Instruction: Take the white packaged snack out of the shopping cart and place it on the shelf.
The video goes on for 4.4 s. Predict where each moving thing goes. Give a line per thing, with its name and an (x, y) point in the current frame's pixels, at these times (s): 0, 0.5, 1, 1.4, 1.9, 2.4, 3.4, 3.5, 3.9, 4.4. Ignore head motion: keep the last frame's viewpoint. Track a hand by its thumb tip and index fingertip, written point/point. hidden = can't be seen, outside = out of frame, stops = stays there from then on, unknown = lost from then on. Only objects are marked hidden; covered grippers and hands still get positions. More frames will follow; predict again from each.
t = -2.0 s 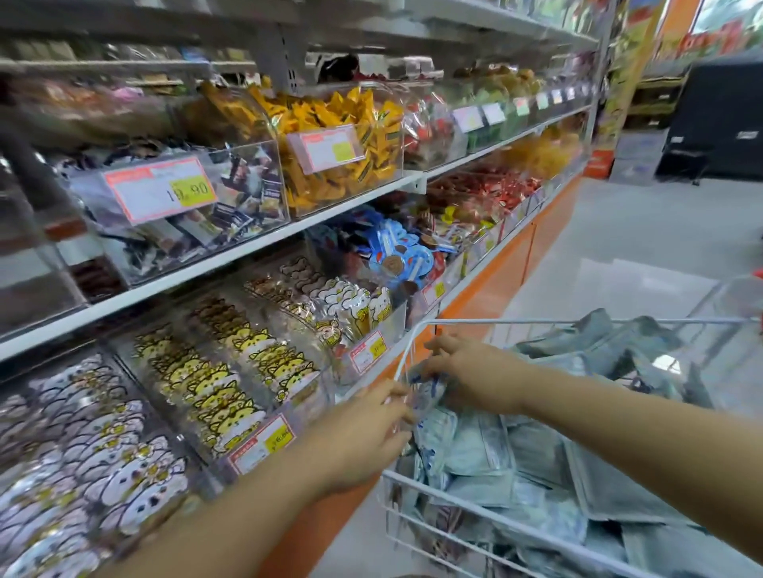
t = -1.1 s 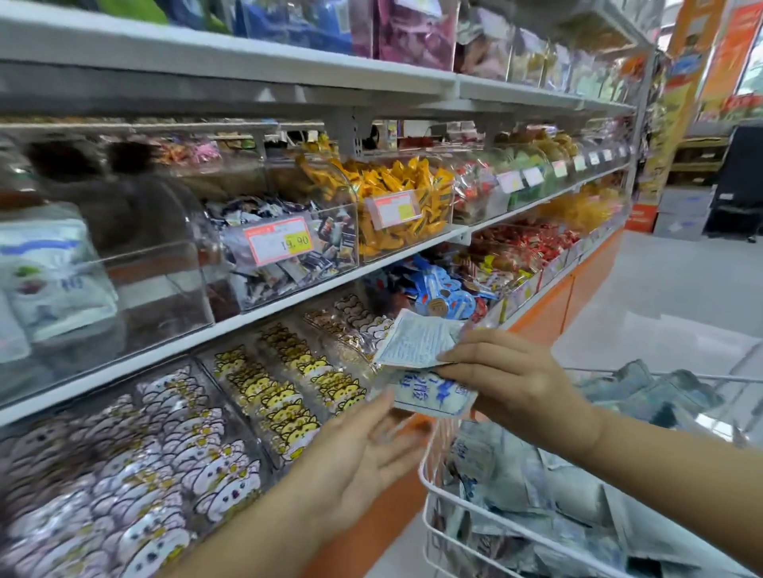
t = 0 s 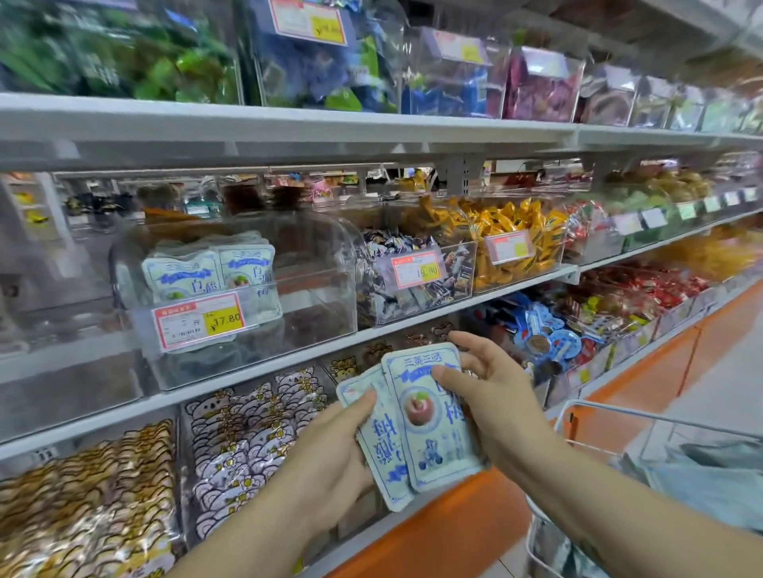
bunch of white and blue snack packets: (415, 420) (398, 372) (390, 374) (381, 328) (294, 205) (274, 214) (262, 237) (262, 237) (264, 236) hidden
left hand: (379, 397)/(401, 388) (362, 379)/(359, 366) (379, 361)/(374, 352) (369, 331)/(357, 313) (232, 254)/(235, 232) (248, 296)/(240, 233) (248, 289)/(246, 247) (248, 289)/(246, 247) (250, 286)/(245, 242) (334, 251)/(337, 226)
right hand: (432, 374)/(443, 342) (451, 358)/(459, 368) (412, 393)/(413, 374) (380, 359)/(378, 330) (309, 229)/(331, 196) (296, 221)/(300, 212) (286, 236)/(281, 224) (284, 234)/(277, 228) (290, 243)/(282, 226) (351, 258)/(344, 249)

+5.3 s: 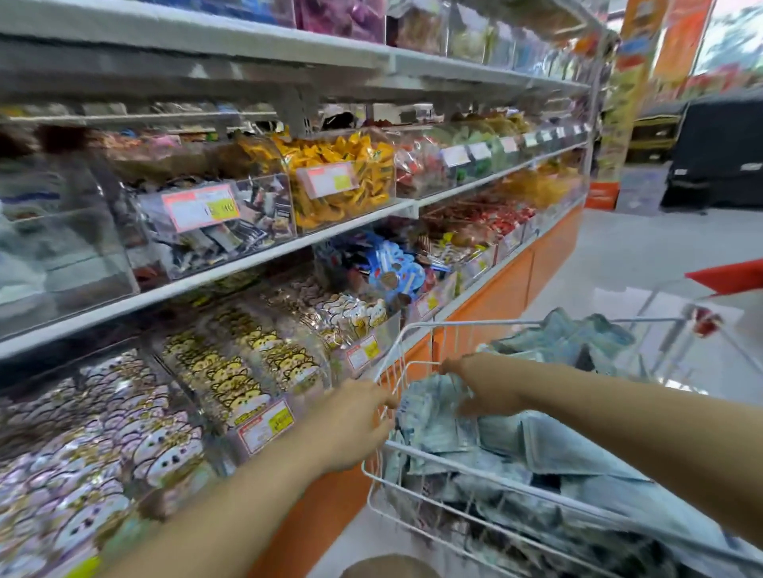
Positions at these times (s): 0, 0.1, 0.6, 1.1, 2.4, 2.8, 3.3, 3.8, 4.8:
bunch of white and blue snack packets: (432, 405) (420, 404) (418, 409) (387, 341) (254, 434) (265, 434) (295, 409) (316, 411) (223, 414)
left hand: (395, 419)/(398, 406) (393, 420)/(396, 422) (388, 419)/(402, 427) (370, 360)/(360, 358) (255, 435)/(264, 407) (258, 422)/(255, 400) (312, 434)/(288, 392) (338, 420)/(299, 369) (191, 414)/(200, 386)
right hand: (456, 414)/(442, 369) (430, 407)/(431, 362) (422, 408)/(430, 378) (407, 356)/(421, 323) (322, 436)/(280, 400) (280, 458)/(308, 431) (378, 374)/(376, 364) (504, 404)/(501, 376) (238, 408)/(259, 316)

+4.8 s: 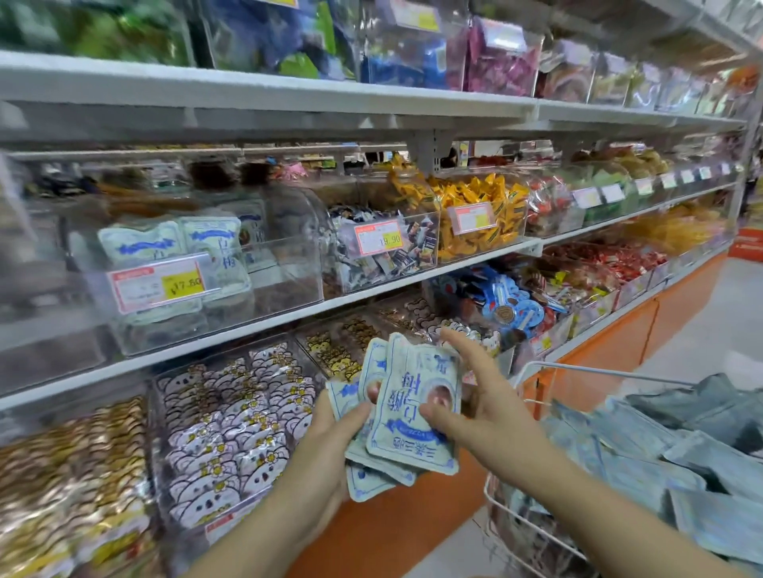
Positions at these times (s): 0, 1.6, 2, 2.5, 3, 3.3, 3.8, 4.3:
bunch of white and blue snack packets: (399, 411) (196, 467) (226, 427) (151, 370) (139, 124) (221, 144) (238, 193) (241, 223)
left hand: (373, 405)/(373, 384) (248, 443)/(249, 397) (276, 454)/(230, 370) (268, 402)/(193, 307) (236, 227)/(207, 75) (270, 213)/(247, 151) (265, 254)/(250, 214) (220, 274)/(202, 238)
right hand: (419, 408)/(434, 334) (270, 403)/(261, 332) (289, 402)/(306, 365) (241, 394)/(250, 317) (226, 232)/(211, 150) (260, 204)/(264, 150) (252, 233)/(266, 193) (273, 247)/(260, 208)

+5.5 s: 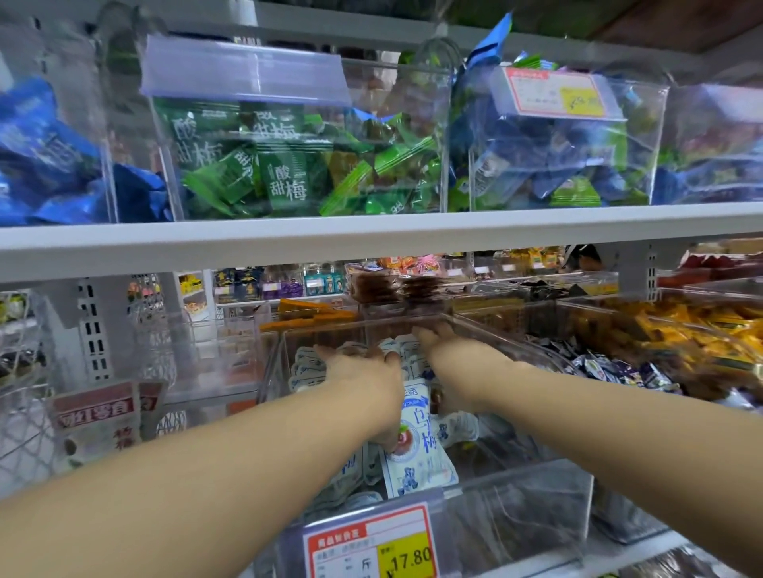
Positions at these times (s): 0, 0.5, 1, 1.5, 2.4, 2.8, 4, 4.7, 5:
bunch of white and blue snack packets: (451, 411) (441, 375) stops
left hand: (396, 447)/(383, 364) (392, 445)/(384, 359) (394, 447)/(390, 364) (332, 438)/(325, 379) (337, 402)/(337, 384) (331, 394)/(336, 383) (322, 383)/(345, 401) (338, 424)/(336, 402) (334, 423)/(335, 395)
right hand: (447, 416)/(417, 328) (477, 418)/(431, 404) (453, 431)/(452, 439) (422, 470)/(382, 436) (437, 457)/(391, 445) (432, 447)/(396, 412) (389, 496)/(354, 488) (353, 422)/(378, 450) (364, 423)/(387, 450)

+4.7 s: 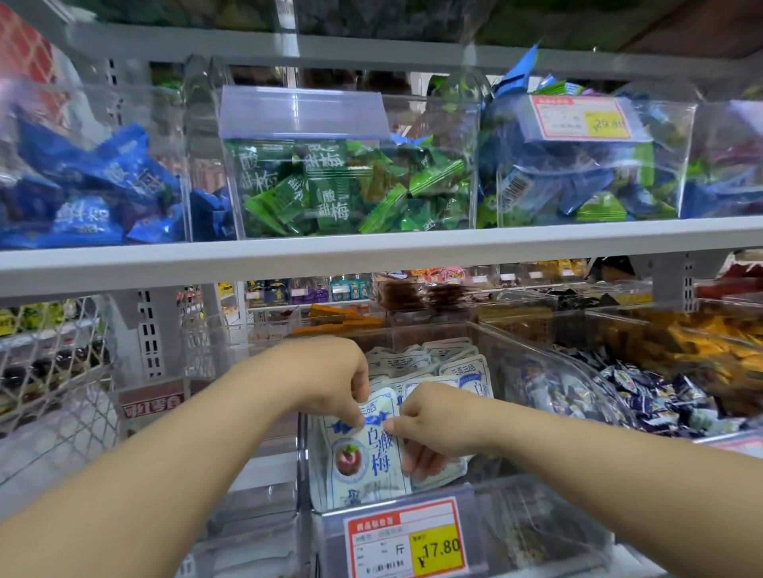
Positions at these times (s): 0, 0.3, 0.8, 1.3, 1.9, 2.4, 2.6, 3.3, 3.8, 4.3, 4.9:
left hand: (370, 424)/(367, 403) (366, 422)/(367, 397) (442, 399)/(432, 372) outside outside outside unknown
right hand: (383, 423)/(407, 450) (393, 425)/(415, 451) (444, 414)/(449, 412) outside outside outside outside outside outside outside outside

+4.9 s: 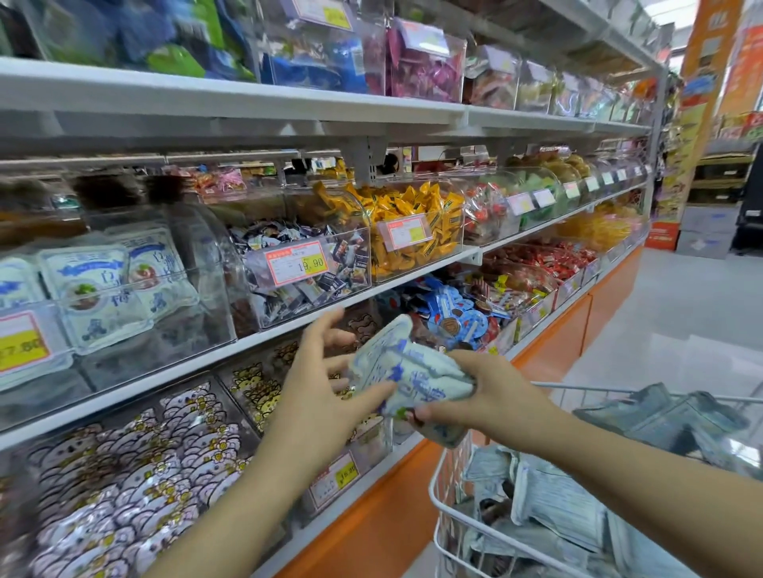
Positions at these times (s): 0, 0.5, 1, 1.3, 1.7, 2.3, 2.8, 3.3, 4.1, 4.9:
bunch of white and blue snack packets: (411, 379) (416, 403) (405, 418) (393, 421) (357, 435) (195, 467) (122, 421) outside (91, 260) (169, 288)
white and blue snack packet: hidden hidden (525, 496) (496, 471) (426, 359) (224, 436) (212, 361) (134, 174) (187, 278) hidden
left hand: (399, 383)/(347, 308) (428, 409)/(425, 387) (414, 422)/(414, 402) (404, 426)/(403, 408) (357, 409)/(372, 427) (221, 421)/(246, 403) (147, 423)/(168, 377) outside (98, 275)/(107, 250) (188, 293)/(166, 299)
right hand: (413, 417)/(425, 397) (454, 416)/(445, 399) (545, 544)/(503, 452) (511, 507)/(476, 439) (401, 389)/(441, 339) (202, 549)/(238, 426) (206, 409)/(217, 403) (156, 182)/(169, 170) (161, 261)/(164, 243) (171, 281)/(148, 238)

